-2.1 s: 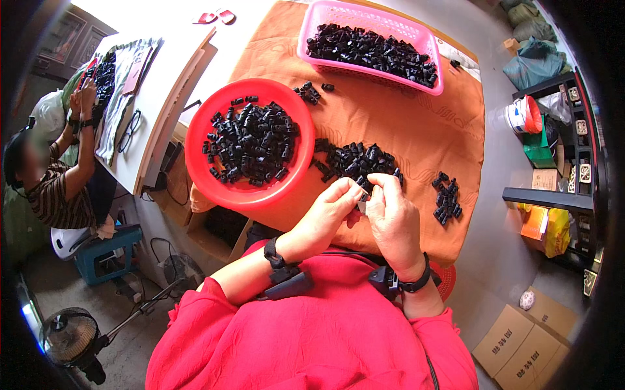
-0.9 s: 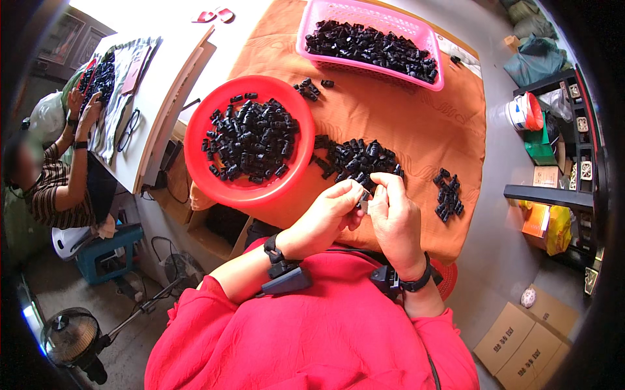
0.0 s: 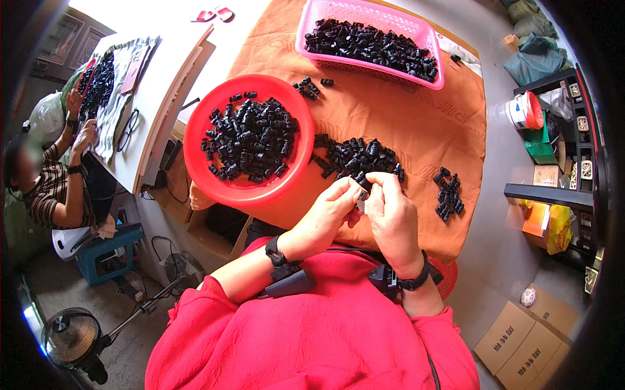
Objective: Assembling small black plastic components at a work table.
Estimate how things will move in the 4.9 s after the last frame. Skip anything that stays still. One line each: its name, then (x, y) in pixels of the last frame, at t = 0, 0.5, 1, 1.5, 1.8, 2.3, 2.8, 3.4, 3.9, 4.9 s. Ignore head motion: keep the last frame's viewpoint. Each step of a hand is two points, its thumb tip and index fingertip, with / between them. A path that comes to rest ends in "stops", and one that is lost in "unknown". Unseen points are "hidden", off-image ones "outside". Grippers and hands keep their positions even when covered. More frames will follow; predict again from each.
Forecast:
small metal blade: (361, 205) (370, 198) (371, 214) (366, 217) (366, 218) (365, 222) (366, 222) (390, 205) (390, 205) (374, 217)
left hand: (358, 187)/(362, 198) (356, 191)/(359, 202) (354, 186)/(361, 197) (356, 188)/(358, 199) (355, 185)/(359, 199) (355, 186)/(357, 200) (356, 190)/(358, 203) (357, 184)/(354, 187) (359, 199)/(352, 191) (362, 191)/(363, 202)
right hand: (374, 191)/(373, 177) (385, 186)/(387, 171) (372, 194)/(373, 185) (368, 194)/(368, 192) (371, 193)/(366, 192) (366, 196)/(366, 197) (366, 197)/(366, 199) (396, 179)/(392, 181) (396, 180)/(392, 182) (374, 193)/(373, 191)

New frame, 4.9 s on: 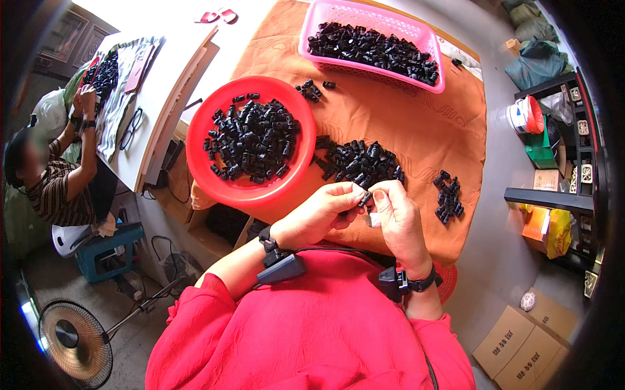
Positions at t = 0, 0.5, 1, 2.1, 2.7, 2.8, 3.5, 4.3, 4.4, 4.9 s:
small metal blade: (374, 218) (370, 227) (368, 234) (371, 230) (371, 212) (370, 212) (362, 209) (361, 210) (362, 210) (394, 205)
right hand: (373, 195)/(373, 193) (365, 206)/(373, 189) (359, 214)/(367, 182) (372, 199)/(367, 197) (375, 194)/(374, 187) (375, 193)/(375, 185) (375, 191)/(377, 180) (373, 192)/(375, 181) (373, 191)/(375, 180) (407, 182)/(403, 171)

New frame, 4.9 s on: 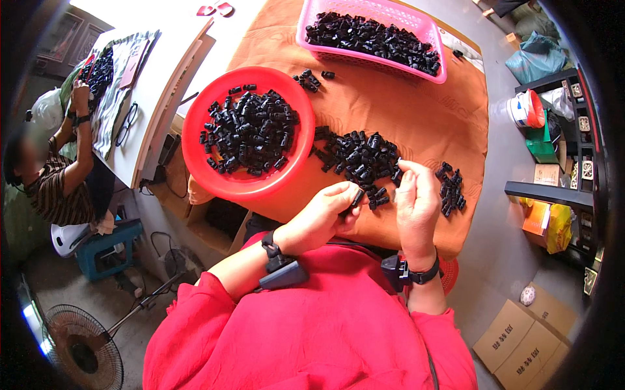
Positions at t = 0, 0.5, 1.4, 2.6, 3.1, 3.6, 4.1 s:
small metal blade: (396, 198) (375, 214) (367, 224) (365, 209) (364, 208) (371, 214) (366, 221)
right hand: (410, 175)/(406, 163) (377, 192)/(378, 185) (369, 197)/(369, 194) (379, 187)/(380, 181) (378, 188)/(380, 183) (371, 192)/(373, 188) (366, 197)/(368, 198)

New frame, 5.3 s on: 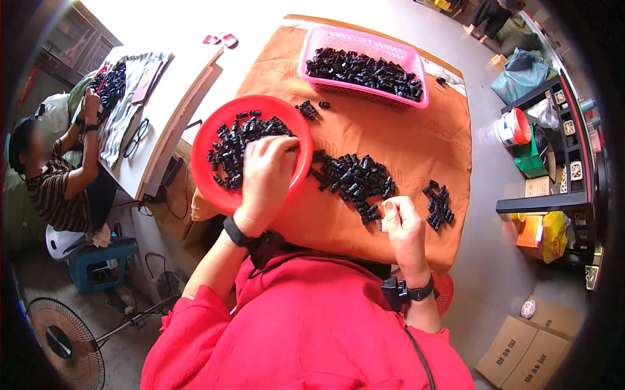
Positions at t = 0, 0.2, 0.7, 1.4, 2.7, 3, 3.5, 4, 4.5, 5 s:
small metal blade: (384, 225) (384, 230) (385, 237) (387, 233) (379, 249) (360, 269) (345, 282) (346, 282) (355, 281) (355, 280)
small black plastic component: hidden hidden hidden hidden (341, 230) (350, 246) (353, 254) (351, 255) (348, 263) (348, 261)
left hand: (289, 156)/(293, 143) (355, 200)/(368, 179) (351, 197)/(363, 180) (351, 202)/(357, 192) (339, 235)/(342, 218) (348, 250)/(353, 234) (349, 257)/(358, 246) (342, 246)/(350, 252) (345, 254)/(349, 263) (346, 253)/(350, 263)
right hand: (388, 203)/(387, 208) (387, 209)/(386, 213) (390, 215)/(388, 221) (392, 214)/(388, 220) (383, 230)/(378, 230) (362, 248)/(359, 245) (342, 269)/(355, 245) (343, 267)/(353, 245) (355, 260)/(352, 257) (350, 261)/(353, 251)

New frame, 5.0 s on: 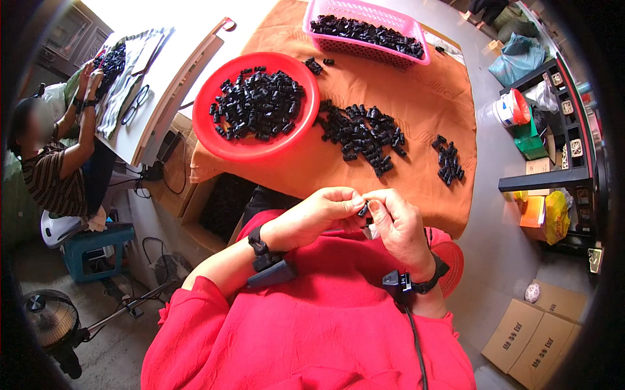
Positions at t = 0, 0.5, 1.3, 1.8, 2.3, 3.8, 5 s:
small metal blade: (372, 231) (368, 233) (367, 234) (365, 234) (363, 231) (381, 211) (374, 223)
small black plastic component: (363, 210) (366, 199) (366, 195) (361, 196) (360, 199) hidden hidden
left hand: (360, 200)/(365, 212) (356, 193)/(361, 202) (352, 193)/(364, 195) (352, 186)/(359, 196) (355, 189)/(365, 197) (352, 161)/(347, 152) (358, 179)/(366, 193)
right hand: (365, 208)/(368, 199) (363, 212)/(370, 189) (368, 211)/(376, 201) (362, 213)/(371, 195) (357, 211)/(365, 192) (384, 184)/(381, 184) (374, 197)/(373, 188)

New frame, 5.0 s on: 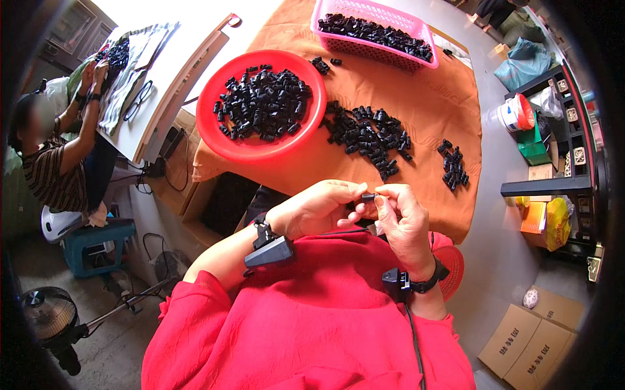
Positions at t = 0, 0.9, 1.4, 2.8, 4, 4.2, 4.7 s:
small metal blade: (378, 228) (369, 235) (373, 233) (368, 215) stops
left hand: (363, 183)/(371, 197) (362, 189)/(368, 201) (366, 196)/(367, 205) (366, 194)/(367, 207) stops
right hand: (379, 201)/(378, 192) (364, 214)/(372, 193) (374, 204)/(375, 201) (381, 192)/(384, 182) stops

